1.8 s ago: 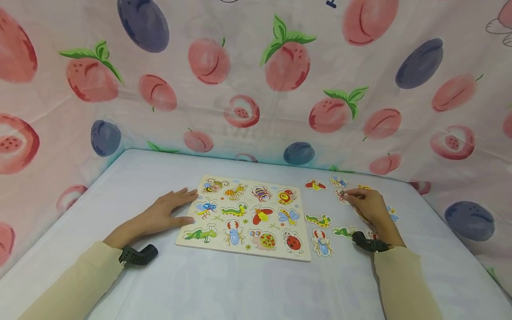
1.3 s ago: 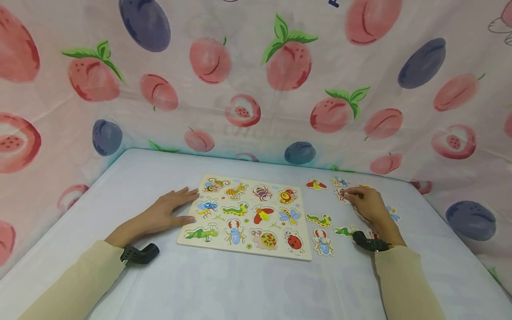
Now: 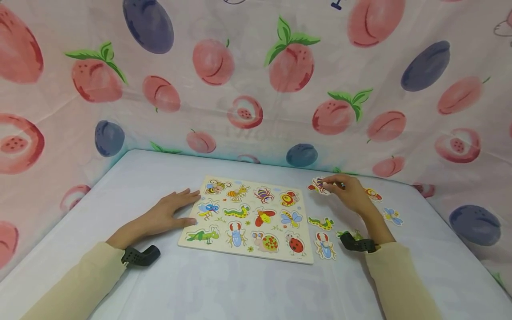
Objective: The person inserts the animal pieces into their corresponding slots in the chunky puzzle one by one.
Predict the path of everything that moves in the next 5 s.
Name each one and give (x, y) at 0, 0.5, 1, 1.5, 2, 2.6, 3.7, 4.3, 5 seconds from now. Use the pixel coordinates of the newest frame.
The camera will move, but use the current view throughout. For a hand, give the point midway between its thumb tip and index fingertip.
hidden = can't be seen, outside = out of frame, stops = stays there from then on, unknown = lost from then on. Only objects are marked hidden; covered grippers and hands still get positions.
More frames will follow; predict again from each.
striped spider puzzle piece: (320, 185) (304, 182) (281, 181) (271, 182) (266, 187) (263, 194) stops
right hand: (324, 183) (306, 180) (283, 180) (273, 181) (268, 185) (265, 191) stops

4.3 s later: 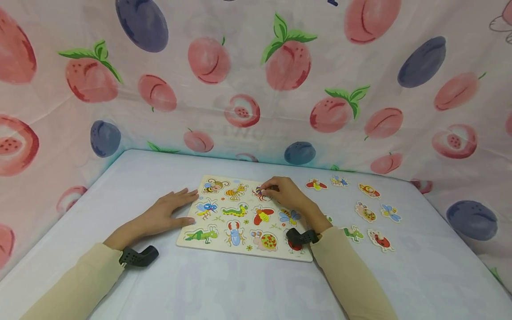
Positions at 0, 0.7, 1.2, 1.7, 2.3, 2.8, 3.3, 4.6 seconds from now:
right hand: (263, 192) (263, 192) (264, 193) (263, 194) (263, 193) (263, 192) (263, 193) (275, 180)

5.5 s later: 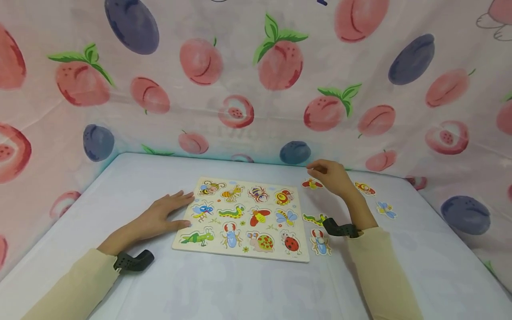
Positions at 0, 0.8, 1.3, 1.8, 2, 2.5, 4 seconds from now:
right hand: (308, 170) (345, 166) (358, 178) (367, 187) (367, 188) (364, 189) (357, 186)

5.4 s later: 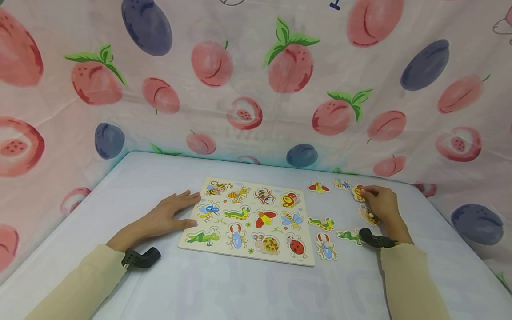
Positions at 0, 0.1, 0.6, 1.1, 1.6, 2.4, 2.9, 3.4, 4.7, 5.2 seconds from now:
yellow and red bug puzzle piece: (360, 193) (358, 192) (351, 186) (339, 186) (330, 186) (316, 189) (307, 191) (301, 191) (288, 200) (288, 200)
right hand: (363, 190) (362, 188) (352, 183) (341, 183) (332, 184) (318, 187) (310, 188) (303, 189) (290, 198) (291, 198)

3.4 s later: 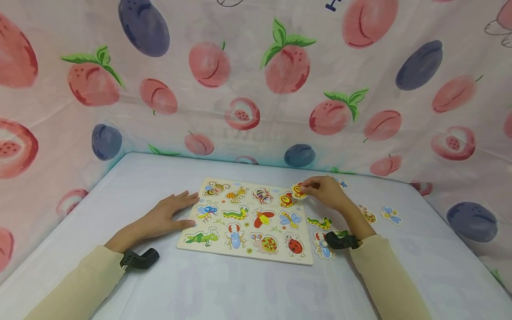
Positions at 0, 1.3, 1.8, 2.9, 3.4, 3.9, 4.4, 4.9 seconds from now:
yellow and red bug puzzle piece: (298, 191) (286, 199) stops
right hand: (301, 189) (288, 198) (289, 198) (288, 198) (287, 198) (287, 198) (292, 188) (314, 173)

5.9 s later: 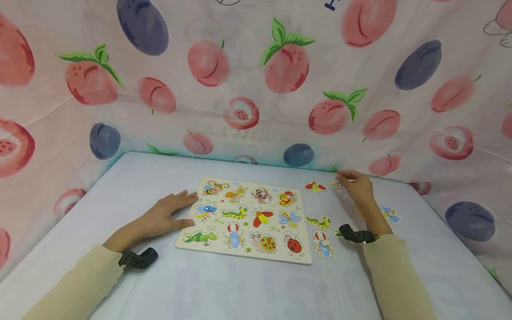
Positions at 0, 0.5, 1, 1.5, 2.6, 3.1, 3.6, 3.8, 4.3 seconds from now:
small blue fly puzzle piece: (337, 184) (337, 183) (339, 184) (339, 184) (335, 183) (335, 183) (333, 176) (328, 175) (314, 173)
right hand: (339, 174) (340, 180) (339, 180) (338, 181) (338, 181) (339, 180) (336, 175) (331, 173) (318, 171)

